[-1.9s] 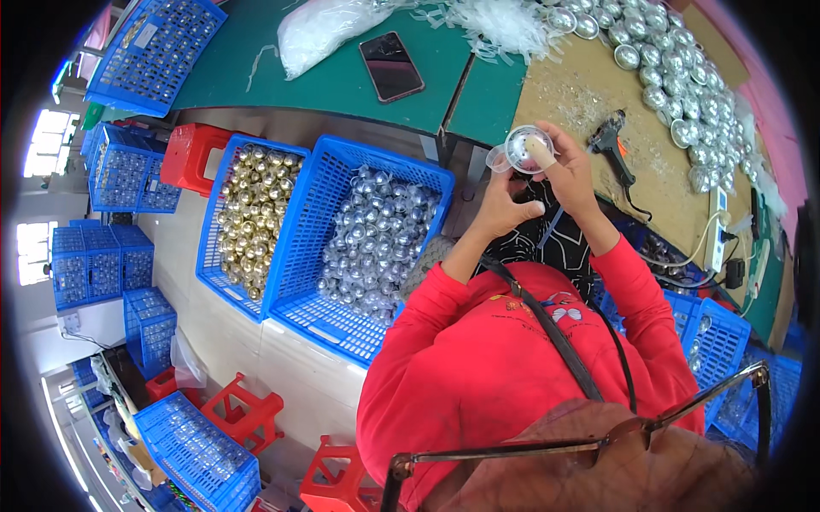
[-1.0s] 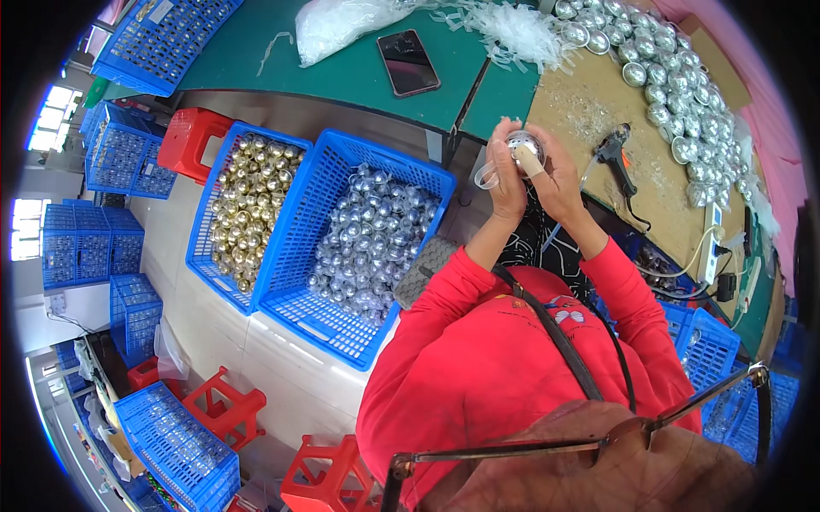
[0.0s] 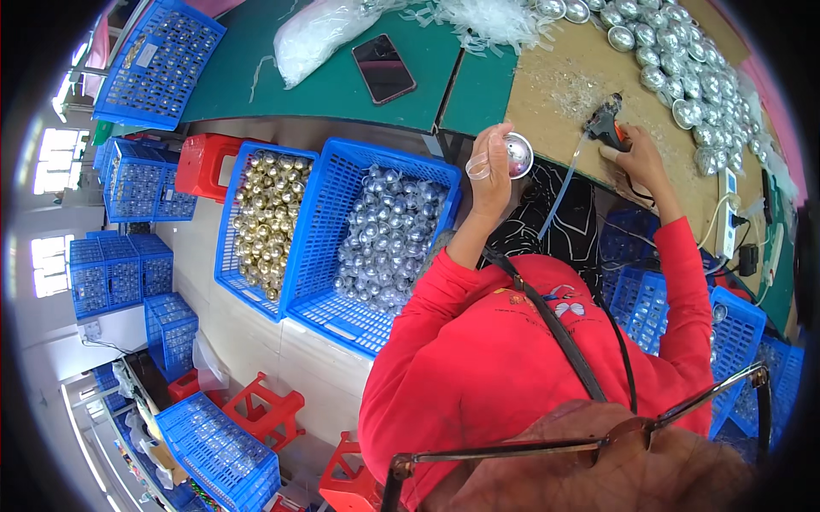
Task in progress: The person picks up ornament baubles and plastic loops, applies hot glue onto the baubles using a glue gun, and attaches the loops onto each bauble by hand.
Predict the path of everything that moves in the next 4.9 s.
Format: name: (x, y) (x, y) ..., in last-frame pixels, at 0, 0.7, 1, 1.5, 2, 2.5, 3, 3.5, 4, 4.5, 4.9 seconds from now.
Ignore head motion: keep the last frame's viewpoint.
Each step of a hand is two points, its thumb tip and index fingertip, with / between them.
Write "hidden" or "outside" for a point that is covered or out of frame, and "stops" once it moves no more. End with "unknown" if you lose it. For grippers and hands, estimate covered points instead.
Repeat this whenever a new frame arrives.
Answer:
silver bauble with hanging loop: (511, 155) (521, 154) (520, 154) (518, 154) (519, 156) (519, 158) (518, 159) (507, 160) (487, 148) (481, 148) (511, 151)
black and orange hot glue gun: (606, 124) (592, 161) (586, 170) (582, 176) (583, 173) (584, 175) (582, 182) (614, 147) (617, 119) stops
left hand: (496, 139)/(507, 129) (504, 134)/(516, 128) (506, 131)/(516, 130) (506, 134)/(515, 130) (506, 136)/(517, 132) (506, 138)/(519, 136) (505, 137)/(518, 135) (497, 141)/(507, 137) (472, 129)/(486, 125) (464, 129)/(479, 127) (507, 131)/(520, 127)
right hand: (609, 146)/(623, 128) (581, 172)/(575, 174) (572, 185)/(571, 179) (568, 191)/(569, 182) (569, 190)/(566, 183) (569, 192)/(566, 181) (568, 197)/(564, 186) (604, 159)/(613, 154) (611, 104)/(623, 103) (555, 55)/(558, 53) (562, 82)/(566, 85)

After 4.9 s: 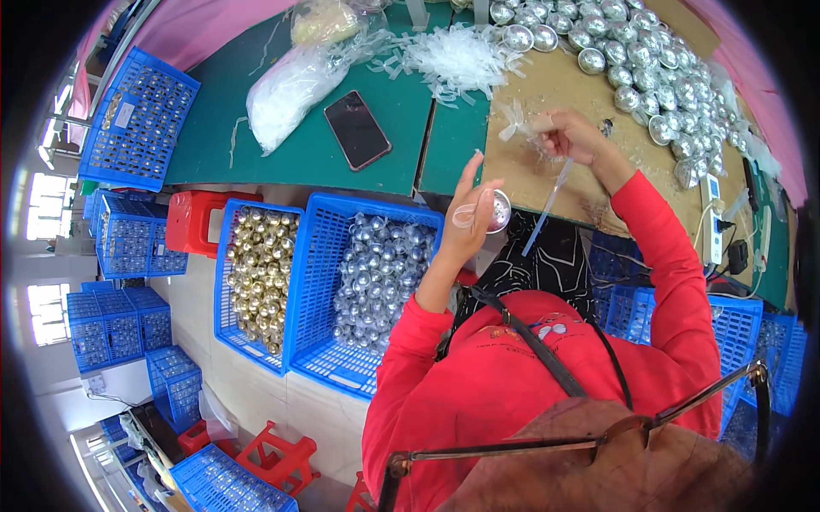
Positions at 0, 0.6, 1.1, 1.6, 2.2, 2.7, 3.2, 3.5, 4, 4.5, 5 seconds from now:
silver bauble with hanging loop: (492, 211) (500, 227) (502, 231) (501, 234) (499, 235) (499, 242) (498, 245) (499, 246) (500, 252) (497, 258) (494, 256)
sheer white ribbon bow: (515, 123) (504, 189) (503, 186) (504, 190) (504, 241) (501, 237) (500, 239) (500, 240) (500, 242) (490, 246) (489, 252)
left hand: (487, 193)/(499, 184) (495, 207)/(505, 194) (486, 208)/(499, 191) (484, 212)/(497, 194) (484, 213)/(501, 200) (491, 218)/(503, 210) (492, 221)/(504, 212) (493, 223)/(505, 214) (493, 230)/(508, 219) (503, 255)/(503, 208) (503, 277)/(485, 201)
right hand: (538, 125)/(542, 129) (533, 173)/(530, 180) (516, 194)/(508, 184) (517, 194)/(512, 193) (522, 248)/(519, 244) (516, 237)/(512, 234) (515, 237)/(511, 233) (511, 240)/(511, 236) (507, 244)/(511, 227) (503, 250)/(498, 211) (500, 251)/(499, 195)

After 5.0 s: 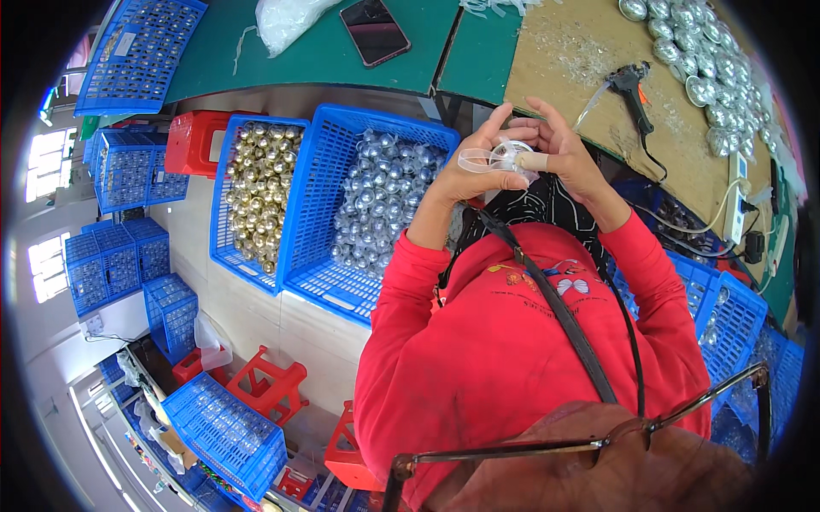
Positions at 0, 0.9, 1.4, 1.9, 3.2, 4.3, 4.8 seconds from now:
silver bauble with hanging loop: (514, 164) (518, 133) (519, 132) (521, 132) hidden hidden hidden
sheer white ribbon bow: (509, 159) (512, 142) (513, 140) (514, 141) hidden hidden hidden
silver bauble with hanging loop: (633, 8) (633, 8) (633, 8) (633, 8) (628, 2) (657, 42) (611, 97)
left hand: (523, 186)/(508, 107) (514, 161)/(485, 92) (520, 145)/(475, 91) (514, 146)/(478, 90) (400, 176)/(395, 172) (499, 97)/(489, 69) (572, 112)/(574, 66)
right hand: (523, 157)/(525, 103) (512, 159)/(529, 115) (513, 155)/(532, 114) (511, 154)/(533, 116) (625, 18)/outside (652, 42)/(642, 22) (599, 101)/(597, 74)

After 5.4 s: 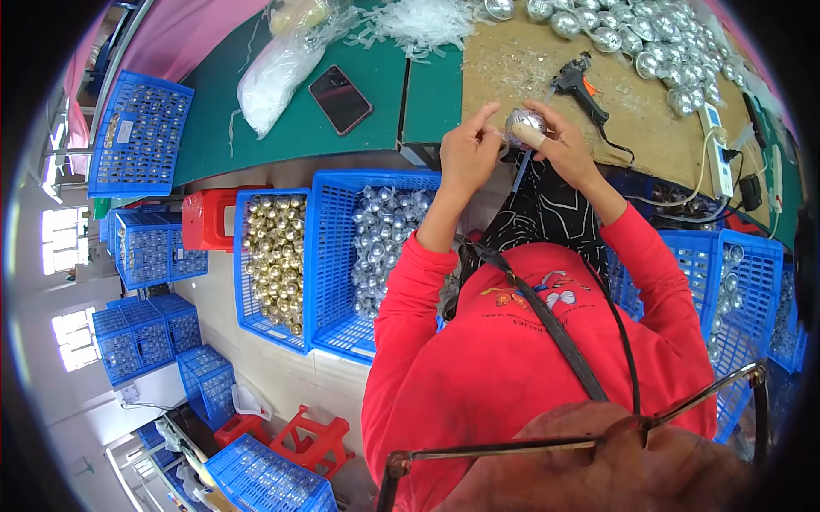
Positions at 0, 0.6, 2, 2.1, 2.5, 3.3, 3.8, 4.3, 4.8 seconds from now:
silver bauble with hanging loop: (524, 129) (514, 140) (511, 171) (513, 169) (513, 171) (478, 181) (459, 207) (466, 214) (476, 218)
left hand: (489, 134)/(494, 107) (479, 143)/(485, 126) (452, 147)/(470, 118) (452, 154)/(465, 122) (501, 198)/(496, 159) (532, 252)/(529, 219) (473, 208)/(467, 168) (470, 189)/(494, 171) (478, 197)/(501, 185)
right hand: (524, 129)/(523, 103) (525, 132)/(514, 118) (513, 178)/(507, 153) (518, 173)/(510, 153) (523, 168)/(509, 160) (478, 179)/(490, 160) (472, 200)/(477, 187) (479, 203)/(475, 188) (490, 209)/(478, 192)

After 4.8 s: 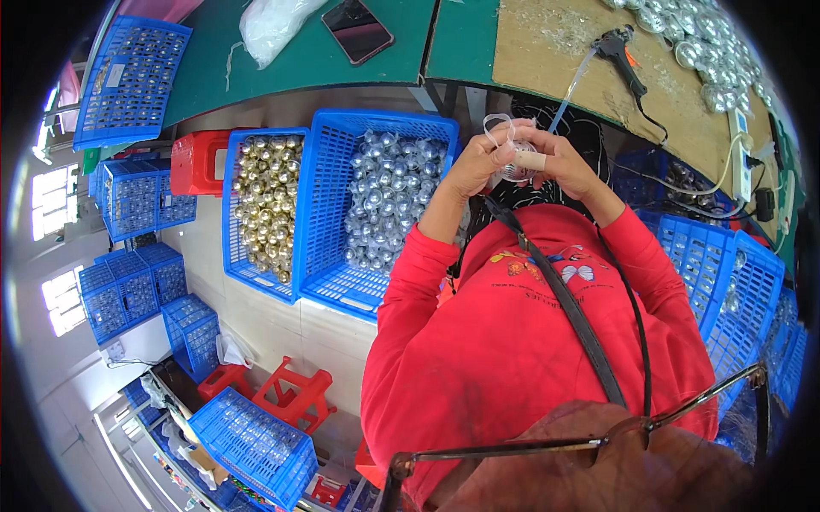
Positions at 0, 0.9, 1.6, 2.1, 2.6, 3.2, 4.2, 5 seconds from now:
black and orange hot glue gun: (615, 51) (615, 51) (615, 51) (620, 48) (602, 111) (566, 151) (574, 157) (579, 161)
silver bauble with hanging loop: (518, 160) (507, 155) (495, 144) (500, 126) stops
left hand: (510, 142)/(533, 135) (505, 127)/(520, 133) (495, 127)/(509, 124) (488, 99)/(506, 98) (492, 89)/(508, 90) (493, 91)/(507, 90) stops
right hand: (520, 157)/(505, 139) (526, 177)/(539, 136) (592, 104)/(605, 82) (617, 63)/(636, 61) (585, 131)/(578, 125) (550, 166)/(558, 162) (554, 172)/(556, 164) (564, 175)/(575, 174)

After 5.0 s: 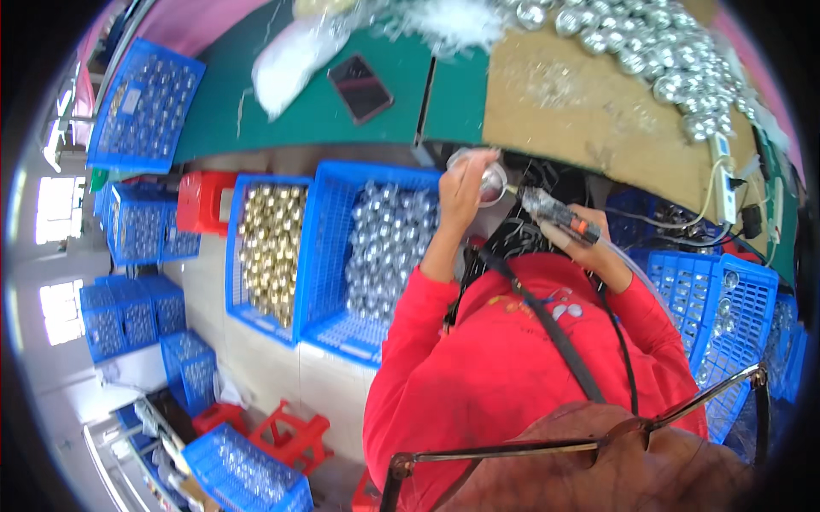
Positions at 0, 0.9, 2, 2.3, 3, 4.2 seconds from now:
black and orange hot glue gun: (559, 215) (578, 106) stops
silver bauble with hanging loop: (487, 183) (465, 169) (499, 166) (497, 207) (501, 285) (504, 209)
sheer white ribbon bow: hidden hidden (495, 117) (507, 159) (531, 242) (551, 213)
left hand: (479, 159)/(492, 156) (450, 147)/(469, 146) (481, 133)/(502, 132) (502, 178)/(515, 178) (526, 265)/(526, 260) (504, 177)/(519, 180)
right hand: (546, 229)/(556, 227) (516, 52)/(513, 34) (515, 124)/(516, 115) (553, 168)/(554, 134) (537, 248)/(531, 238) (566, 213)/(565, 211)

